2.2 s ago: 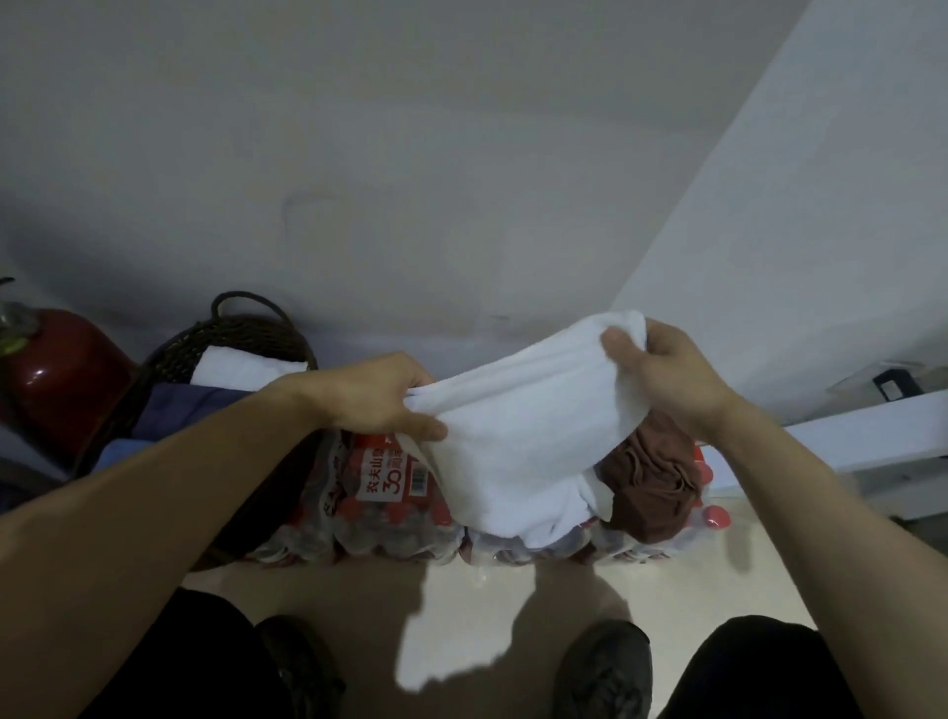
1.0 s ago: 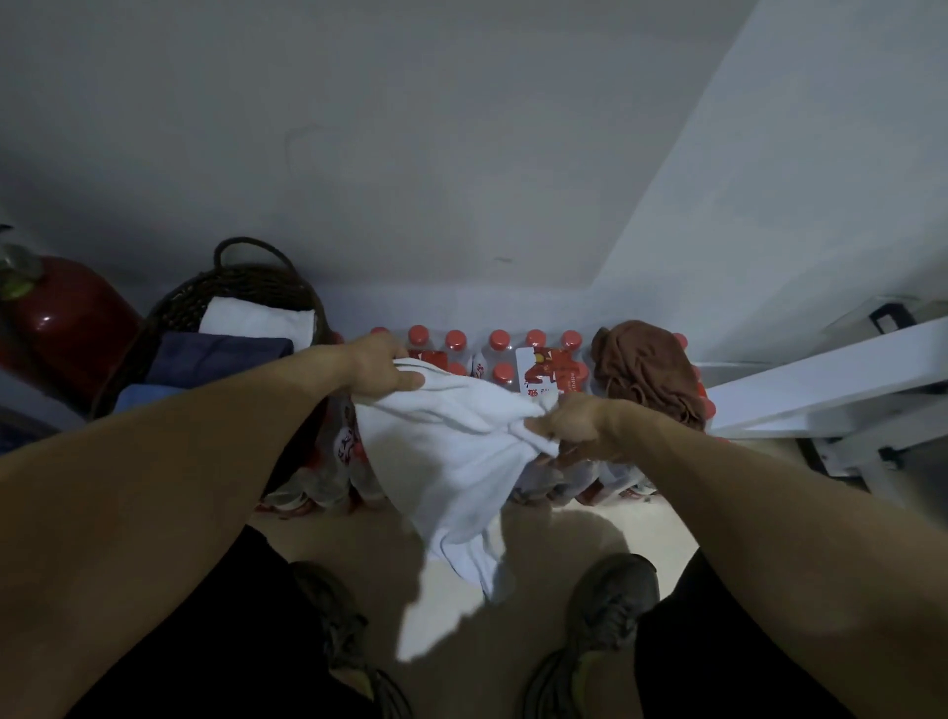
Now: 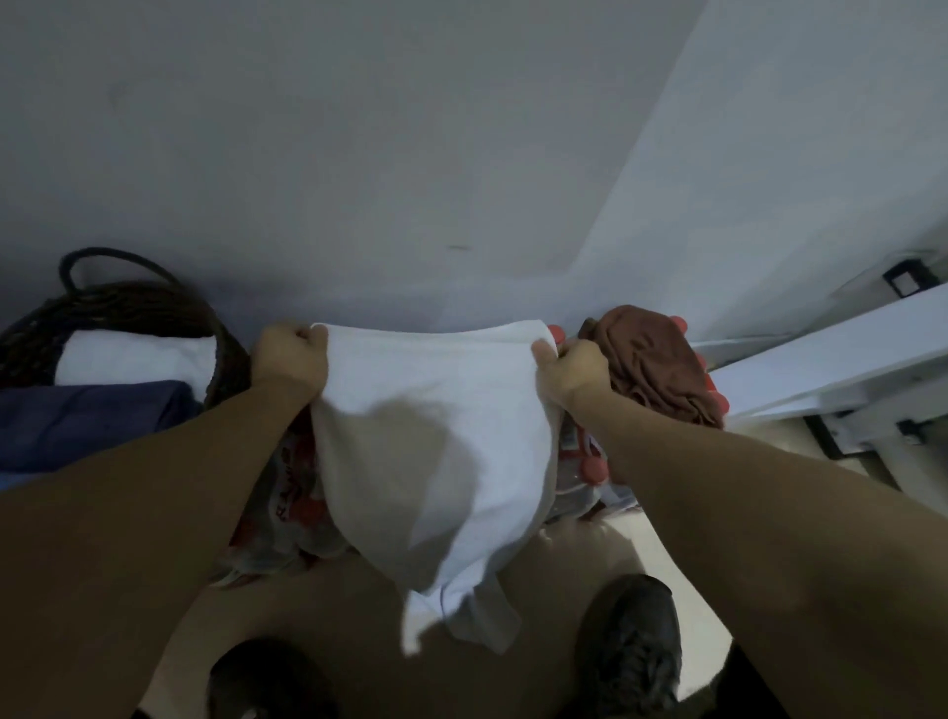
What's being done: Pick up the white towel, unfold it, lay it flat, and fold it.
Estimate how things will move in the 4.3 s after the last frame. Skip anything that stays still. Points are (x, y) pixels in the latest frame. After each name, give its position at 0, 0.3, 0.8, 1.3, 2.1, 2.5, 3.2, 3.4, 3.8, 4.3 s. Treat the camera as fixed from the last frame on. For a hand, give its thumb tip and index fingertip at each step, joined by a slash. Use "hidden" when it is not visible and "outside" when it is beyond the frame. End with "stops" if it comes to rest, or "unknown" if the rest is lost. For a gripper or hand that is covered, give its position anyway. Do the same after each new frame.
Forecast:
white towel: (436, 452) (440, 452) (448, 465) (449, 463) (453, 478) (451, 482) (454, 495) (458, 479) (449, 456) (451, 455)
left hand: (315, 323)/(306, 358) (346, 331)/(325, 343) (344, 525)/(339, 534) (390, 538)/(376, 548) (347, 526)/(313, 546) (353, 532)/(340, 574) (317, 482)/(318, 490) (346, 446)/(301, 406) (358, 562)/(336, 570) (342, 538)/(321, 547)
right hand: (540, 341)/(551, 368) (541, 344)/(567, 356) (558, 489)/(572, 499) (519, 511)/(532, 538) (560, 508)/(579, 509) (499, 550)/(543, 544) (592, 458)/(625, 453) (567, 425)/(596, 406) (512, 488)/(508, 469) (504, 512)/(494, 475)

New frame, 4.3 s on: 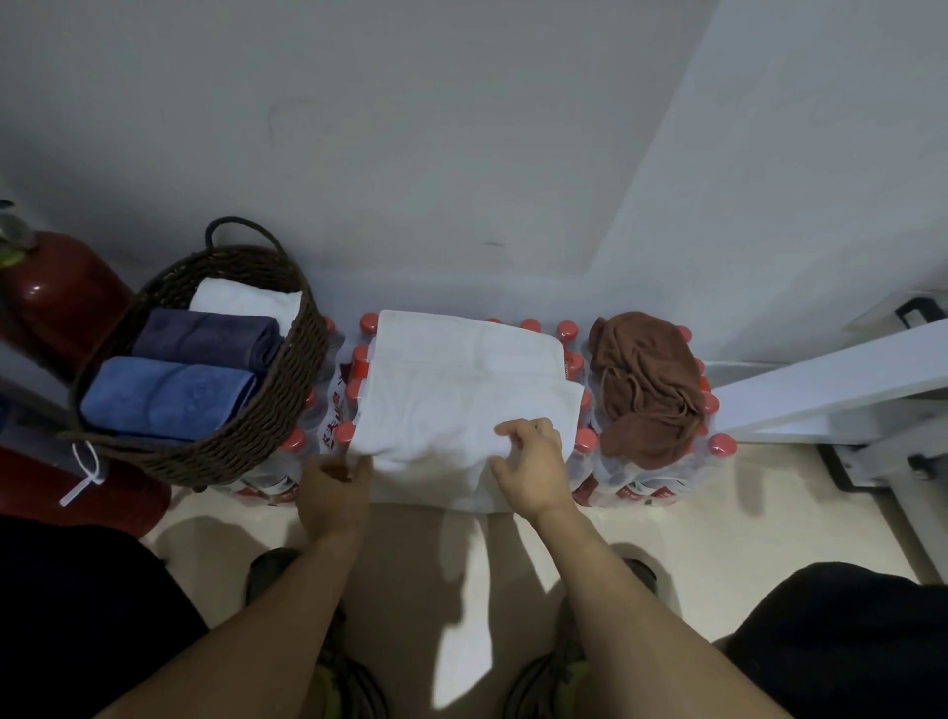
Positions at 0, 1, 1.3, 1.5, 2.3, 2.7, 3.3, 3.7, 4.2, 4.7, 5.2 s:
white towel: (464, 408) (470, 383) (471, 398) (476, 417) (454, 403) (468, 414) (463, 401) (468, 407) (469, 400) (471, 401) (464, 406)
left hand: (369, 457)/(353, 463) (475, 401)/(449, 339) (459, 357)/(451, 315) (446, 343)/(440, 307) (349, 320)/(345, 343) (337, 328)/(340, 339) (374, 296)/(371, 304) (390, 316)/(387, 302) (392, 301)/(395, 296) (375, 310)/(384, 307) (402, 311)/(394, 309)
right hand: (500, 456)/(497, 426) (473, 373)/(487, 368) (467, 356)/(469, 369) (457, 381)/(454, 366) (532, 497)/(534, 472) (562, 372)/(543, 373) (560, 338)/(555, 353) (556, 344)/(570, 340) (538, 330)/(545, 314) (548, 312)/(555, 307) (531, 302)/(546, 283)

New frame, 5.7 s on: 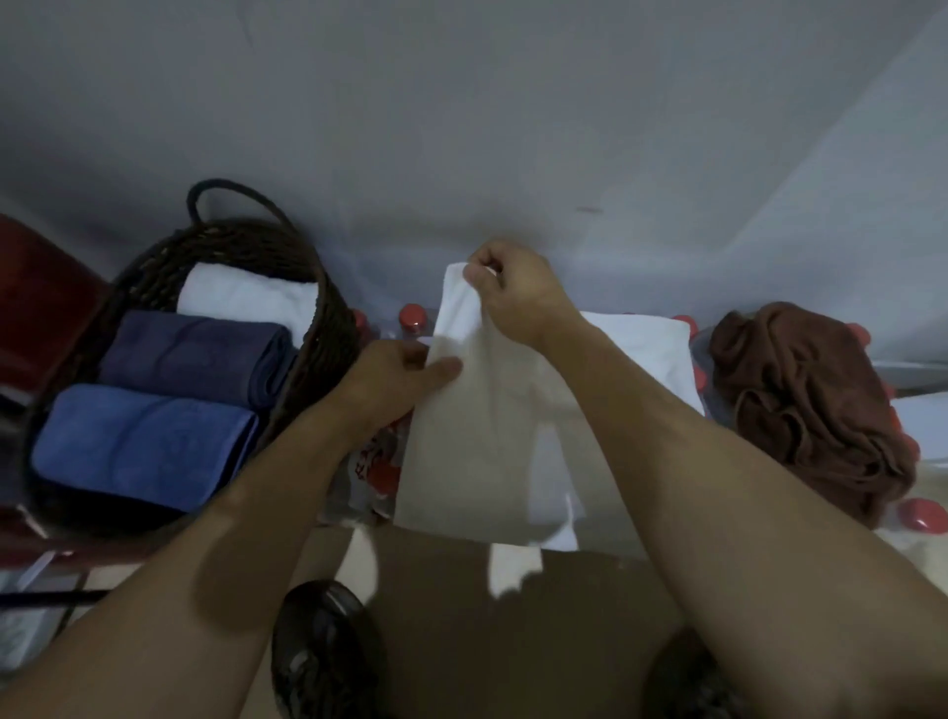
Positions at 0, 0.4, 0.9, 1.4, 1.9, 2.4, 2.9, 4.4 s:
white towel: (526, 430) (523, 432) (533, 437) (556, 440) (570, 447) (573, 458) (558, 439) (626, 388)
left hand: (460, 360)/(459, 361) (441, 485)/(436, 475) (417, 540)/(396, 568) (580, 364)/(590, 350) (660, 389)/(667, 346) (659, 390)/(667, 347) (439, 532)/(412, 529) (399, 321)/(417, 306)
right hand: (473, 267)/(471, 276) (454, 289)/(455, 291) (441, 296)/(452, 291) (671, 421)/(683, 397) (673, 553)/(688, 577) (694, 562)/(718, 590) (686, 526)/(668, 559) (893, 480)/(855, 403)

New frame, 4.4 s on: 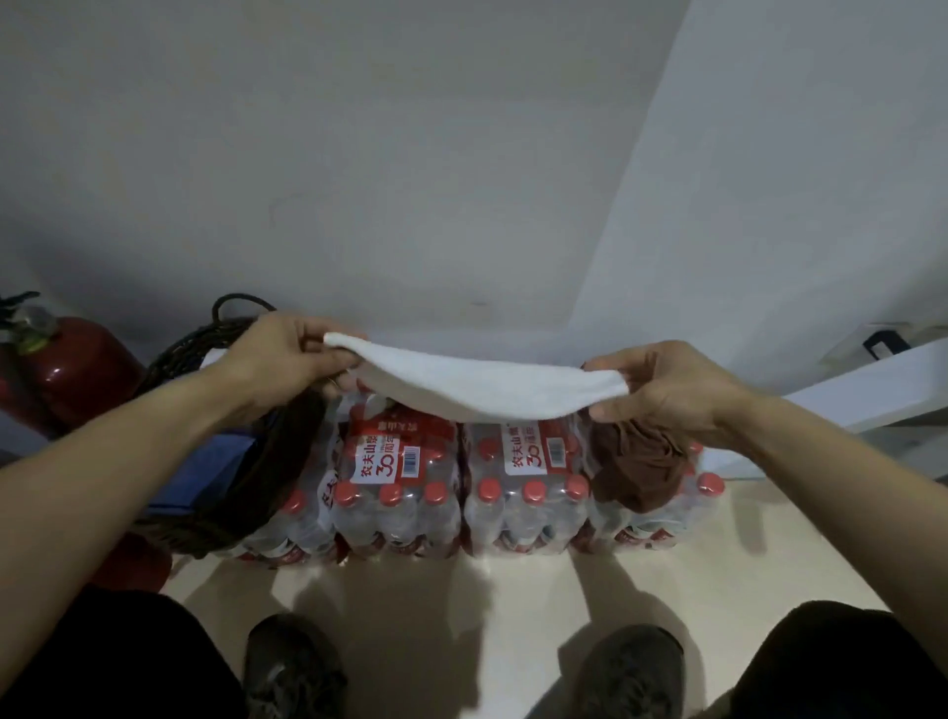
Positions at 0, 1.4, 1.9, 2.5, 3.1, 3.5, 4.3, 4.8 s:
white towel: (474, 385) (467, 457) (467, 453) (466, 452) (468, 454) (482, 471) (481, 469) (441, 465)
left hand: (355, 359)/(365, 352) (361, 463)/(368, 476) (374, 409)/(372, 431) (381, 393)/(380, 411) (396, 453)/(381, 454) (391, 464)/(366, 452) (441, 469)/(431, 435) (378, 460)/(365, 455)
right hand: (592, 413)/(581, 383) (591, 458)/(572, 470) (565, 423)/(570, 450) (562, 416)/(568, 437) (542, 469)/(565, 465) (551, 494)/(574, 493) (573, 443)/(594, 452) (470, 415)/(488, 434)

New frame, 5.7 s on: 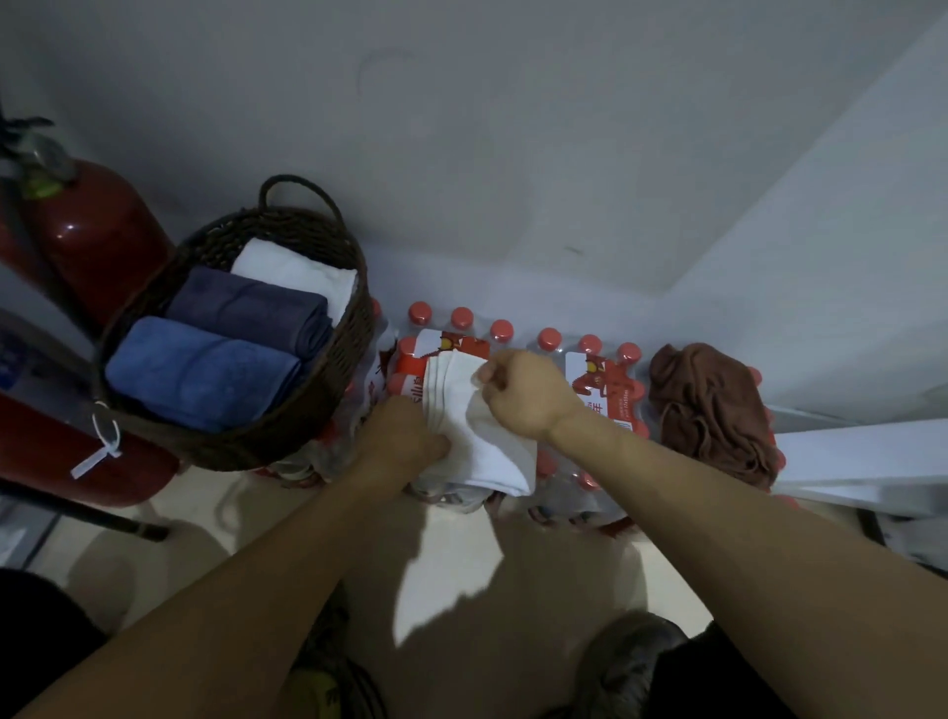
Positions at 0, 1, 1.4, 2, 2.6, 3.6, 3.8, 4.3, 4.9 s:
white towel: (474, 433) (620, 460) (594, 448) (591, 437) (592, 446) (585, 445) (583, 446) (611, 437) (510, 368)
left hand: (449, 441)/(426, 417) (609, 403)/(615, 386) (570, 401)/(558, 366) (573, 528)/(579, 459) (578, 428)/(559, 423) (564, 413)/(523, 407) (565, 416)/(528, 415) (624, 409)/(594, 384) (501, 323)/(517, 304)
right hand: (496, 387)/(483, 382) (658, 456)/(648, 439) (647, 422)/(665, 393) (621, 533)/(611, 451) (633, 450)/(630, 440) (627, 421)/(629, 444) (629, 421)/(632, 438) (666, 424)/(671, 390) (546, 386)/(561, 394)

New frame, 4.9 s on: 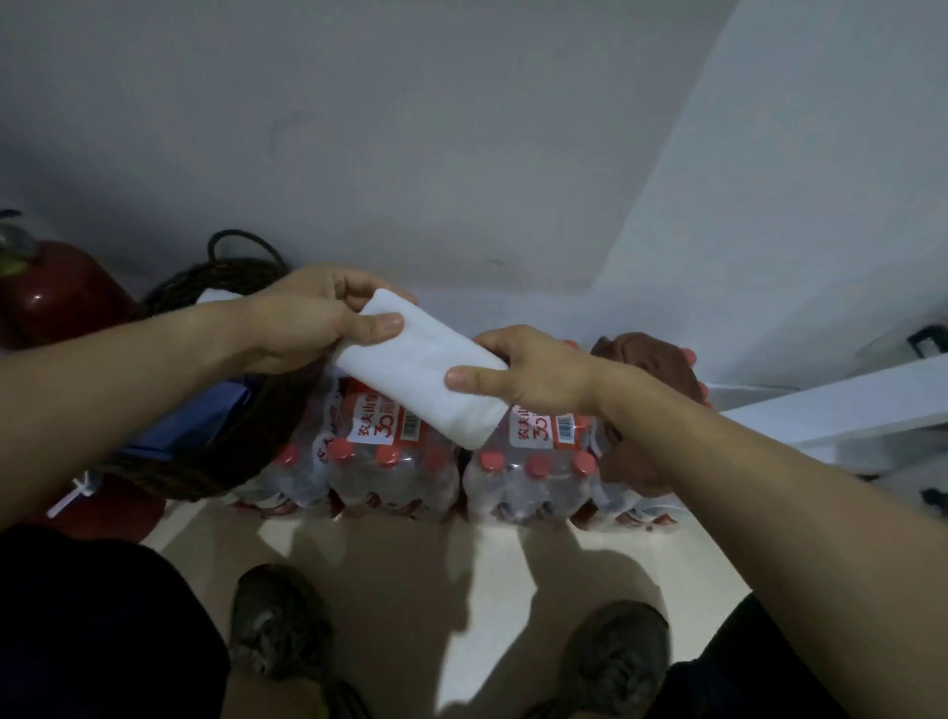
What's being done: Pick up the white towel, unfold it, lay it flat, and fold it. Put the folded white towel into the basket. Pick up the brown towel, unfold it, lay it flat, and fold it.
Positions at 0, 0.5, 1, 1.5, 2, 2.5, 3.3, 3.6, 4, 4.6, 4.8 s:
white towel: (422, 368) (234, 271) (228, 296) (230, 307) (228, 309) (247, 301) stops
brown towel: (649, 388) (649, 388) (649, 388) (649, 388) (649, 388) (649, 388) (651, 403) (650, 416) (611, 372) (503, 350) (480, 353)
left hand: (399, 327)/(415, 310) (196, 248)/(191, 231) (204, 275)/(192, 270) (208, 283)/(204, 275) (204, 294)/(210, 285) (241, 268)/(250, 265) (682, 448)/(664, 403) (656, 430)/(652, 418) (628, 306)/(623, 301) (477, 258)/(477, 259) (431, 253)/(445, 274)
right hand: (444, 376)/(463, 383) (246, 270)/(280, 258) (235, 279)/(261, 265) (247, 326)/(240, 283) (244, 318)/(244, 291) (403, 301)/(404, 289) (672, 448)/(681, 411) (660, 435)/(669, 423) (637, 305)/(630, 302) (512, 241)/(496, 266) (499, 270)/(486, 297)

